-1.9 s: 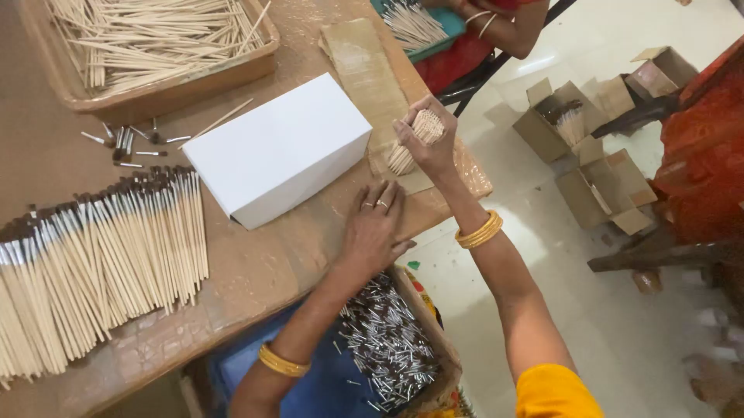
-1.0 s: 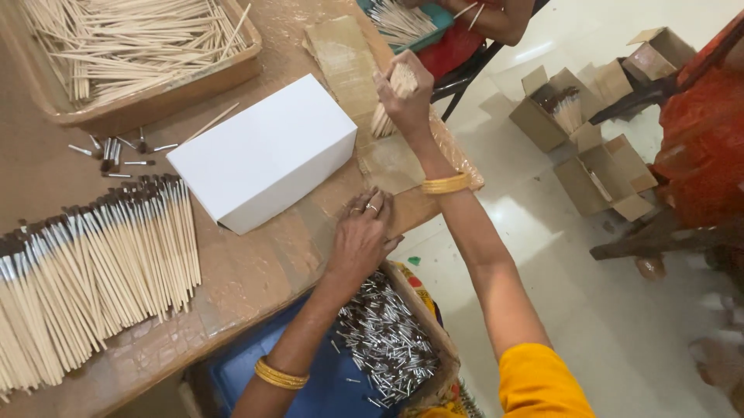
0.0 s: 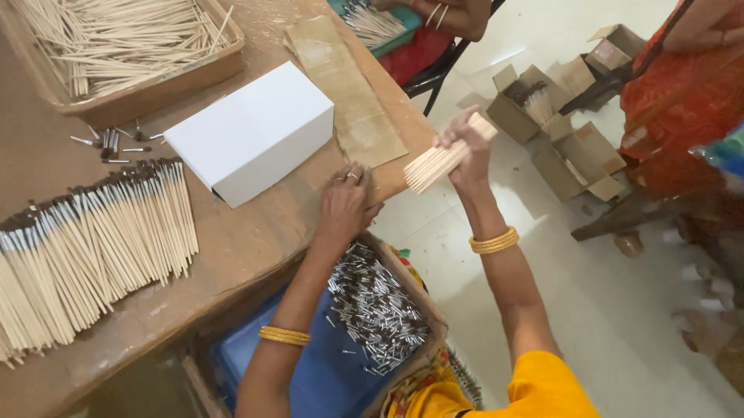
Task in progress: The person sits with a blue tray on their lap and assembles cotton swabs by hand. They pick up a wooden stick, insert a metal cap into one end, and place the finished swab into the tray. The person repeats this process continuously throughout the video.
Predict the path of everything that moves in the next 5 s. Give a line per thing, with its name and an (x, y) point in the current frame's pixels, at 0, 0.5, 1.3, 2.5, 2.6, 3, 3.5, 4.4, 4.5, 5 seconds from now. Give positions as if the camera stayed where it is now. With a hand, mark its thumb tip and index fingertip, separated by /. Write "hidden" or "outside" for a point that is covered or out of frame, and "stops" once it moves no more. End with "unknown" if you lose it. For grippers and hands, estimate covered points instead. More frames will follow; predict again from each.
bundle of wooden sticks: (448, 154) (390, 247) (299, 389) (287, 370) (289, 369) (294, 366) (285, 379) (279, 378) (279, 375) (283, 365)
thin wooden brush 1: hidden hidden hidden (319, 341) (323, 339) (330, 344) (297, 352) hidden hidden hidden
left hand: (379, 207)/(365, 168) (367, 308)/(374, 290) (315, 380)/(312, 372) (315, 367)/(313, 364) (318, 368)/(317, 364) (326, 369)/(323, 364) (300, 381)/(289, 366) (303, 382)/(300, 379) (304, 377)/(302, 375) (310, 363)/(307, 353)
right hand: (448, 125)/(456, 124) (417, 221)/(416, 225) (377, 360)/(362, 355) (334, 300)/(332, 302) (335, 298)/(332, 300) (335, 309)/(337, 310) (364, 260)/(365, 243) (340, 271)/(328, 262) (341, 272)/(333, 269) (324, 298)/(323, 299)

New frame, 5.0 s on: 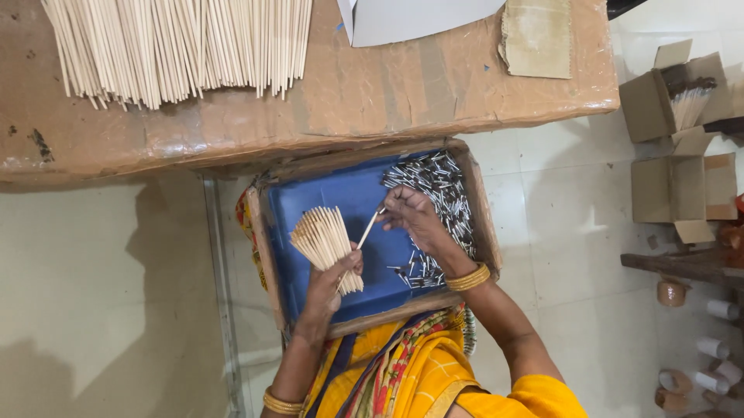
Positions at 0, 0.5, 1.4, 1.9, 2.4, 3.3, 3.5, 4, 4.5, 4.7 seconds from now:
bundle of wooden sticks: (328, 245) (332, 243) (325, 249) (327, 249) (349, 266) (332, 251) (333, 248) (308, 268) (306, 259) (321, 253)
thin wooden brush 2: (366, 232) (372, 237) hidden hidden (323, 243) hidden hidden hidden hidden hidden
thin wooden brush 4: hidden hidden hidden hidden hidden (364, 248) (366, 250) (329, 251) hidden hidden
left hand: (355, 254)/(353, 245) (363, 255)/(359, 248) (354, 260)/(345, 248) (356, 259)/(350, 249) (348, 275)/(345, 261) (356, 261)/(357, 253) (363, 259)/(359, 252) (331, 282)/(324, 279) (333, 267)/(328, 258) (348, 263)/(342, 254)
right hand: (390, 201)/(387, 202) (387, 211)/(389, 212) (383, 196)/(380, 197) (388, 201)/(388, 205) (378, 213)/(378, 221) (383, 208)/(383, 210) (380, 219)/(382, 220) (355, 233)/(342, 229) (355, 222)/(358, 216) (374, 208)/(372, 211)

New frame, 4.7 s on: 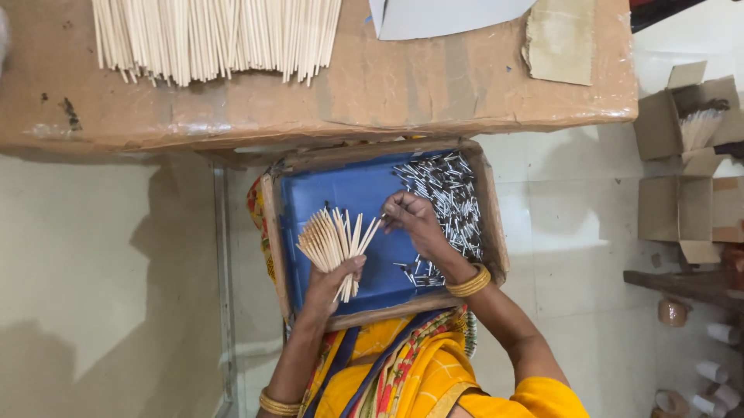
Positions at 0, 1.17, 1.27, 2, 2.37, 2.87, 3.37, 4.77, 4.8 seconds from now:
bundle of wooden sticks: (332, 247) (327, 251) (328, 249) (363, 255) (328, 264) (339, 244) stops
thin wooden brush 5: (365, 244) (386, 257) stops
left hand: (360, 259)/(354, 250) (349, 267)/(345, 266) (354, 263)/(346, 256) (365, 264)/(361, 247) (349, 280)/(341, 275) (364, 255)/(362, 244) (372, 257)/(368, 248) stops
right hand: (388, 207)/(386, 210) (405, 186)/(404, 179) (399, 186)/(398, 180) (385, 212)/(390, 216) (399, 181)/(396, 174) (393, 204)/(391, 207) (392, 218)/(394, 219) (404, 204)/(403, 207) (404, 205)/(404, 208)

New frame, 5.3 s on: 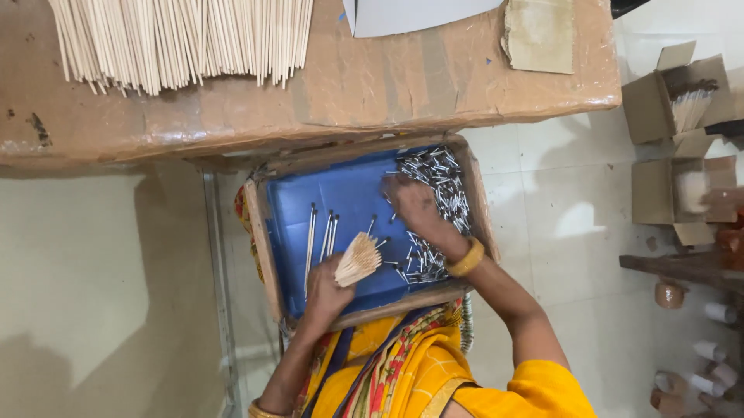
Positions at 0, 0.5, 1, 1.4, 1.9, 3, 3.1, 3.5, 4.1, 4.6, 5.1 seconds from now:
bundle of wooden sticks: (357, 260) (326, 250) (325, 248) (349, 264) (321, 254) (312, 272) (313, 267) (324, 250) (352, 270) (316, 259) (328, 247)
left hand: (352, 273)/(354, 256) (349, 265)/(343, 263) (355, 256)/(354, 250) (350, 273)/(341, 260) (349, 265)/(340, 253) (340, 285)/(337, 286) (340, 279)/(337, 280) (355, 257)/(351, 252) (347, 283)/(343, 262) (343, 272)/(336, 263) (358, 253)/(353, 247)
right hand: (379, 196)/(380, 194) (389, 180)/(394, 176) (391, 204)/(388, 208) (369, 213)/(368, 219) (379, 192)/(381, 189) (397, 197)/(390, 175) (387, 181)/(386, 172) (385, 203)/(385, 207) (377, 214)/(377, 223) (392, 181)/(397, 174) (384, 207)/(384, 211)

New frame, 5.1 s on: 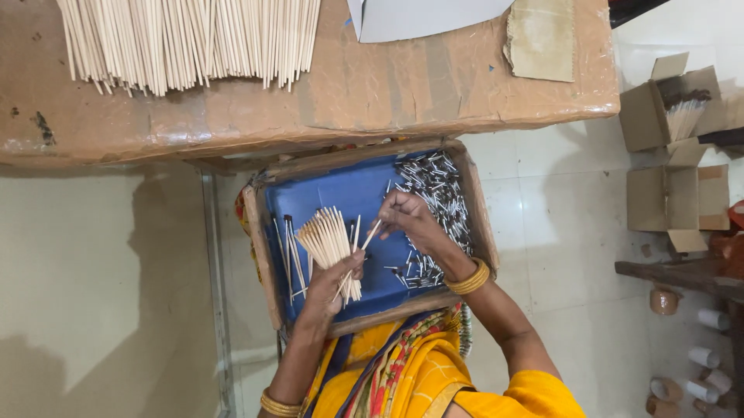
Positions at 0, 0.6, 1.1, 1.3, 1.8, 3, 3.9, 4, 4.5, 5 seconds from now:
bundle of wooden sticks: (329, 247) (323, 269) (327, 252) (331, 249) (338, 262) (327, 253) (348, 263) (330, 266) (324, 263) (325, 254)
thin wooden brush 10: (363, 248) (354, 270) hidden hidden hidden hidden hidden hidden hidden hidden
left hand: (359, 254)/(353, 248) (342, 279)/(333, 273) (356, 259)/(350, 254) (360, 259)/(355, 252) (347, 274)/(338, 258) (357, 264)/(354, 258) (341, 281)/(336, 254) (339, 282)/(330, 263) (343, 273)/(340, 273) (353, 263)/(349, 256)
right hand: (385, 208)/(385, 212) (400, 191)/(399, 182) (384, 209)/(381, 214) (384, 215)/(384, 219) (394, 198)/(381, 186) (390, 212)/(389, 217) (394, 213)/(390, 198) (392, 204)/(390, 189) (385, 185)/(385, 178) (383, 212)/(382, 216)

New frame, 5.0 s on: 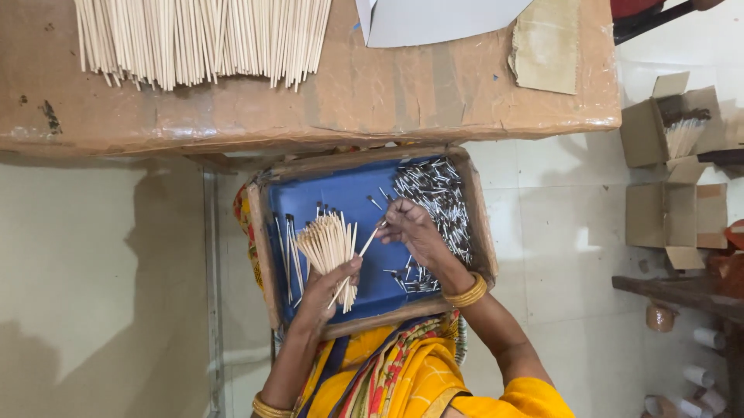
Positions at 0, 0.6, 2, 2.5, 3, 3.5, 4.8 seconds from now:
bundle of wooden sticks: (330, 252) (368, 275) (342, 265) (316, 258) (327, 248) (339, 257) (329, 250)
thin wooden brush 13: (359, 257) (371, 247) hidden hidden hidden hidden hidden
left hand: (358, 262)/(354, 255) (367, 276)/(361, 260) (348, 275)/(346, 257) (339, 270)/(331, 264) (356, 258)/(353, 253) (359, 269)/(352, 256) (356, 259)/(356, 256)
right hand: (389, 212)/(388, 216) (378, 227)/(383, 231) (370, 226)/(372, 230) (384, 183)/(390, 179) (383, 216)/(381, 220) (377, 229)/(376, 235) (393, 212)/(391, 213)

